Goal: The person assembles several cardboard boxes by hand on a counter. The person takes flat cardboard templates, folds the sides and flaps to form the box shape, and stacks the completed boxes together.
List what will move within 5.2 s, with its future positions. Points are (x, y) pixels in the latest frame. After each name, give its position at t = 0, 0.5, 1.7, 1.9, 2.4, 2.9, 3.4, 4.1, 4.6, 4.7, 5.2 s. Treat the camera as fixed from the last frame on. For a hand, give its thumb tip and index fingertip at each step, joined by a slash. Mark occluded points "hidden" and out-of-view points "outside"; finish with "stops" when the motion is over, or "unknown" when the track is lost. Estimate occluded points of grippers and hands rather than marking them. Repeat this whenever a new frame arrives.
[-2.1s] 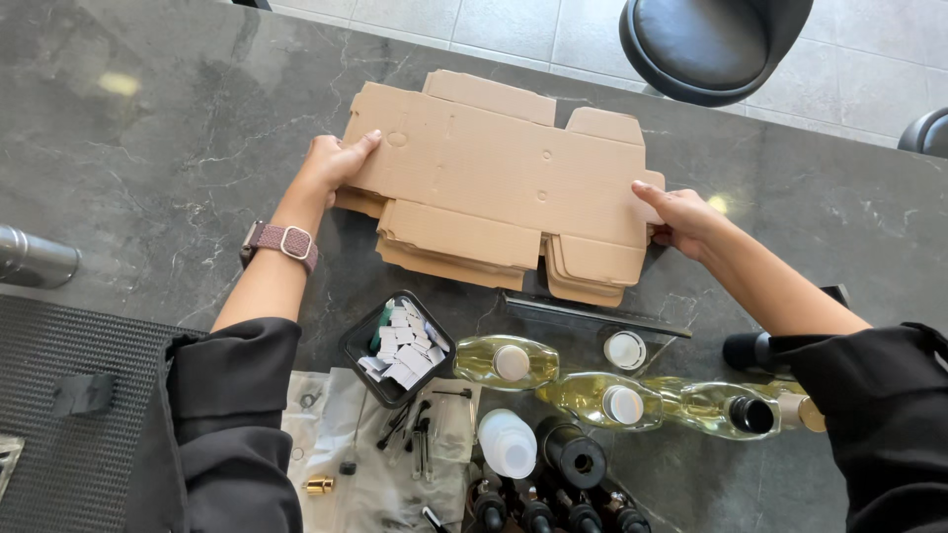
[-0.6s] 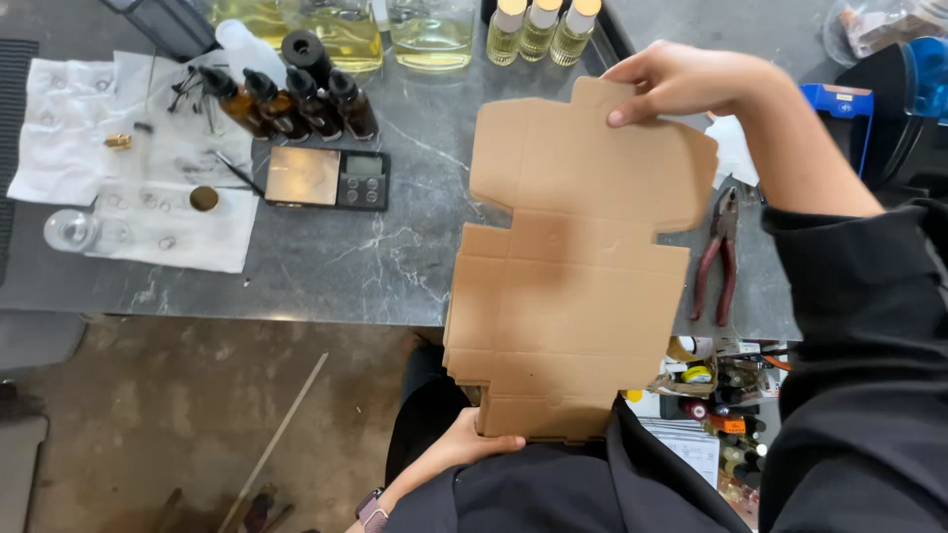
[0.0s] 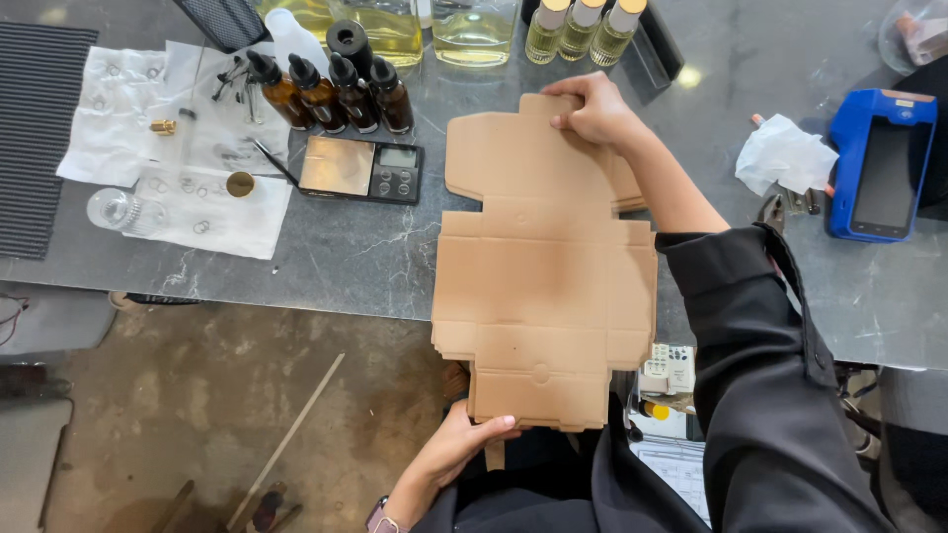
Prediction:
stack of flat cardboard templates: (544, 269) (551, 239) (569, 231) (567, 231) (561, 236) stops
foldable brown cardboard box: (544, 281) (551, 250) (570, 242) (567, 241) (560, 245) stops
left hand: (513, 421)/(519, 398) (526, 384)/(528, 371) (467, 232)/(463, 187) (458, 229)/(463, 189) (441, 201)/(457, 168) (450, 211)/(464, 176) (475, 213)/(475, 182) (506, 96)/(477, 78) (481, 173)/(517, 77) (484, 184)/(528, 77) (486, 169)/(522, 53)
right hand: (555, 122)/(542, 95) (561, 94)/(550, 75) (682, 251)/(716, 208) (681, 251)/(719, 209) (684, 222)/(723, 186) (727, 224)/(719, 200) (710, 219)/(696, 202) (710, 105)/(690, 81) (636, 192)/(622, 92) (632, 193)/(621, 92) (633, 178)/(621, 93)

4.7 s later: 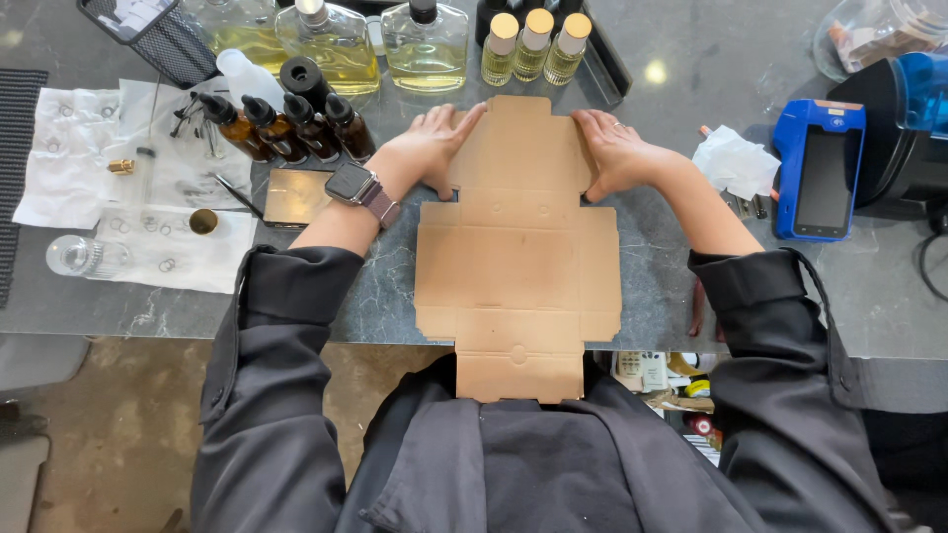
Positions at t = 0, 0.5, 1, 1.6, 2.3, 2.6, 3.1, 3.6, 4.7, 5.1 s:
left hand: (445, 207)/(481, 103) (447, 192)/(472, 82) (431, 260)/(403, 230) (442, 270)/(413, 241) (475, 293)/(472, 245) (491, 292)/(492, 247) (401, 286)/(397, 251) (435, 340)/(444, 310) (418, 276)/(419, 286) (453, 288)/(443, 290)
right hand: (588, 208)/(572, 112) (587, 194)/(571, 114) (619, 263)/(631, 237) (596, 274)/(621, 246) (555, 294)/(554, 238) (549, 290)/(550, 235) (610, 276)/(624, 248) (599, 354)/(596, 310) (629, 303)/(618, 310) (616, 304)/(612, 304)

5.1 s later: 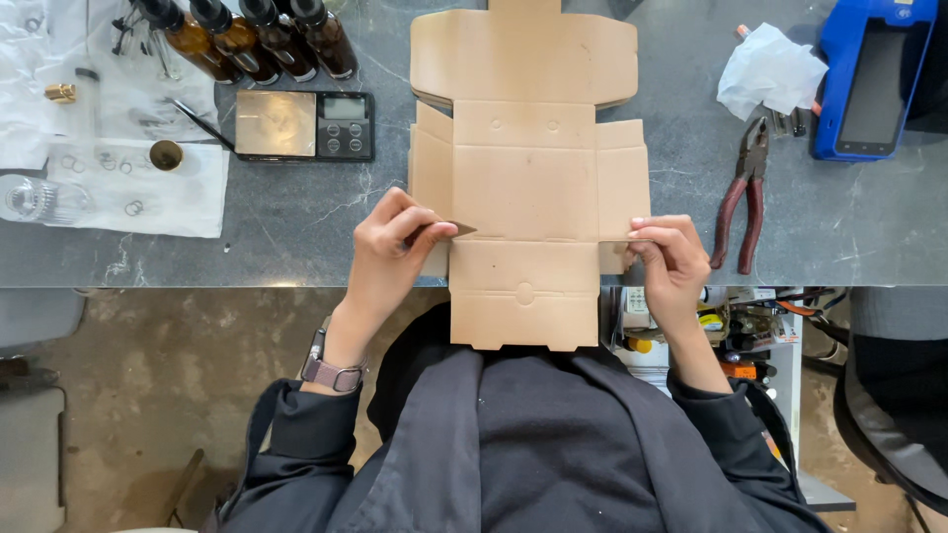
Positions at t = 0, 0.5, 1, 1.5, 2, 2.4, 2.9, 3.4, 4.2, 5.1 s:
left hand: (453, 222)/(441, 225) (485, 235)/(464, 242) (484, 239)/(466, 245) (490, 231)/(475, 236) (454, 274)/(460, 178) (471, 232)/(432, 168) (464, 223)/(444, 179) (489, 233)/(493, 200) (485, 245)/(486, 228) (475, 240)/(483, 238)
right hand: (636, 235)/(631, 235) (587, 248)/(586, 253) (597, 258)/(584, 252) (592, 270)/(598, 238) (605, 259)/(591, 242) (604, 242)/(596, 233) (611, 226)/(622, 191) (551, 245)/(568, 205) (551, 241)/(561, 227) (530, 249)/(525, 230)

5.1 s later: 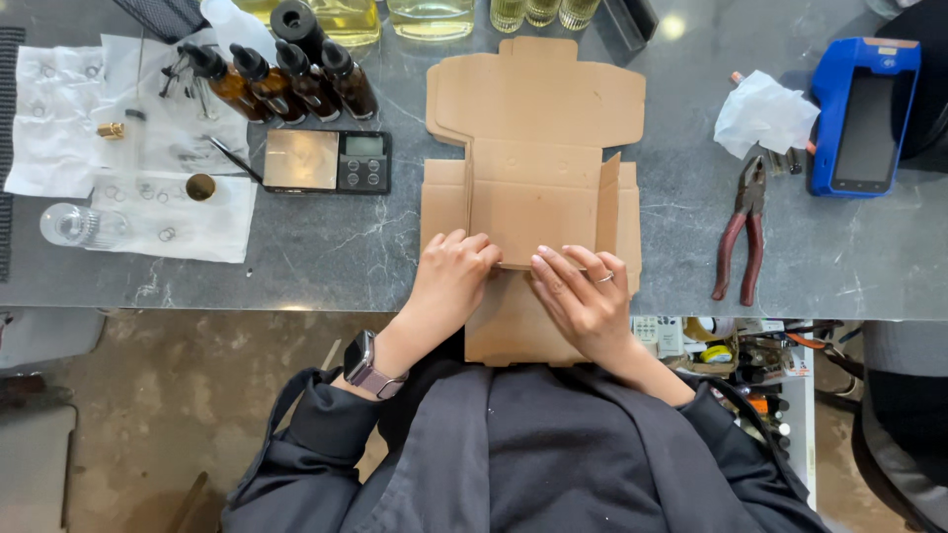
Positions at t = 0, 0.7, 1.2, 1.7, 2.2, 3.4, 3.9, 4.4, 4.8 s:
small cardboard cutout strip: hidden (696, 187) (670, 221) stops
left hand: (483, 269)/(490, 267) (484, 271)/(492, 269) (505, 280)/(500, 230) (471, 175)/(460, 134) (469, 177)/(466, 137) (467, 164)/(497, 166) (466, 167)/(464, 132) (462, 173)/(432, 145) (465, 170)/(435, 149)
right hand: (535, 278)/(530, 260) (700, 195)/(708, 180) (716, 183)/(732, 149) (611, 207)/(616, 155) (595, 206)/(613, 152) (628, 194)/(602, 158) (620, 183)/(609, 153) (614, 186)/(626, 168) (647, 161)/(662, 172)

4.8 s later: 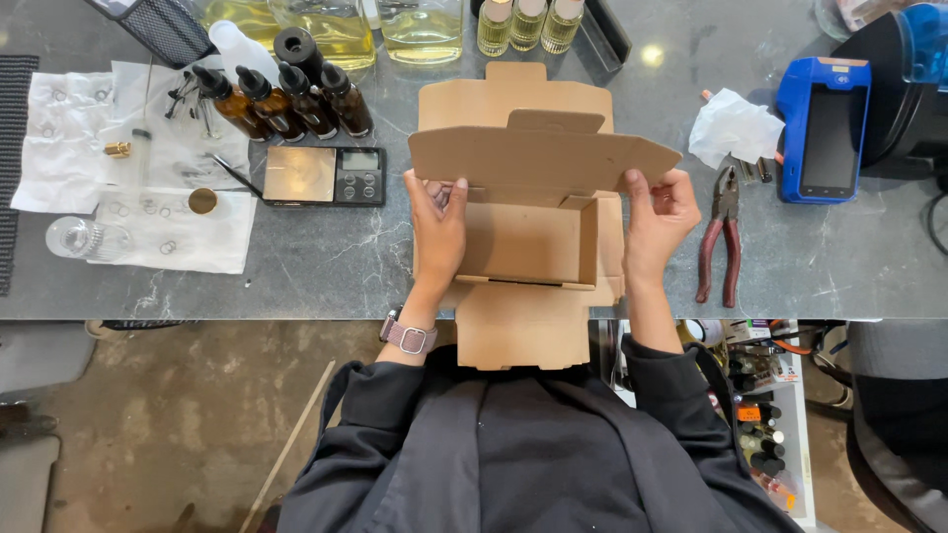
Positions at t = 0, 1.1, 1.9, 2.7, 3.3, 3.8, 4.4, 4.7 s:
left hand: (459, 180)/(431, 161) (473, 191)/(472, 158) (449, 193)/(452, 140) (466, 230)/(466, 203) (468, 257)/(463, 184) (464, 265)/(438, 190) (462, 264)/(437, 201) (463, 260)/(449, 202)
right hand: (629, 170)/(643, 179) (612, 170)/(621, 208) (605, 192)/(625, 178) (594, 245)/(598, 223) (593, 264)/(580, 225) (587, 270)/(579, 227) (513, 310)/(483, 205) (511, 288)/(473, 203)

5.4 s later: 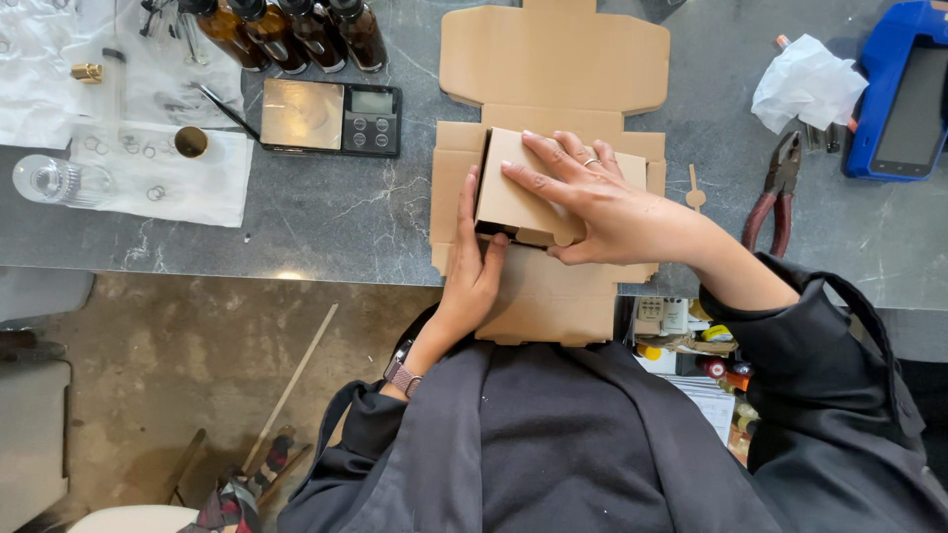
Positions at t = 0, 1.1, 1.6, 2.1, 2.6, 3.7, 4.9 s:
foldable brown cardboard box: (558, 195) (561, 199) (557, 200) (664, 171) (745, 173) (751, 145) (751, 145)
left hand: (502, 233)/(467, 175) (501, 234)/(471, 176) (501, 233)/(471, 175) (612, 166)/(610, 105) (730, 103)/(760, 88) (610, 38)/outside (473, 192)/(447, 136)
right hand: (561, 259)/(508, 171) (545, 264)/(490, 212) (639, 213)/(684, 133) (703, 243)/(759, 202) (712, 259)/(784, 254) (684, 241)/(760, 201) (575, 222)/(601, 164)

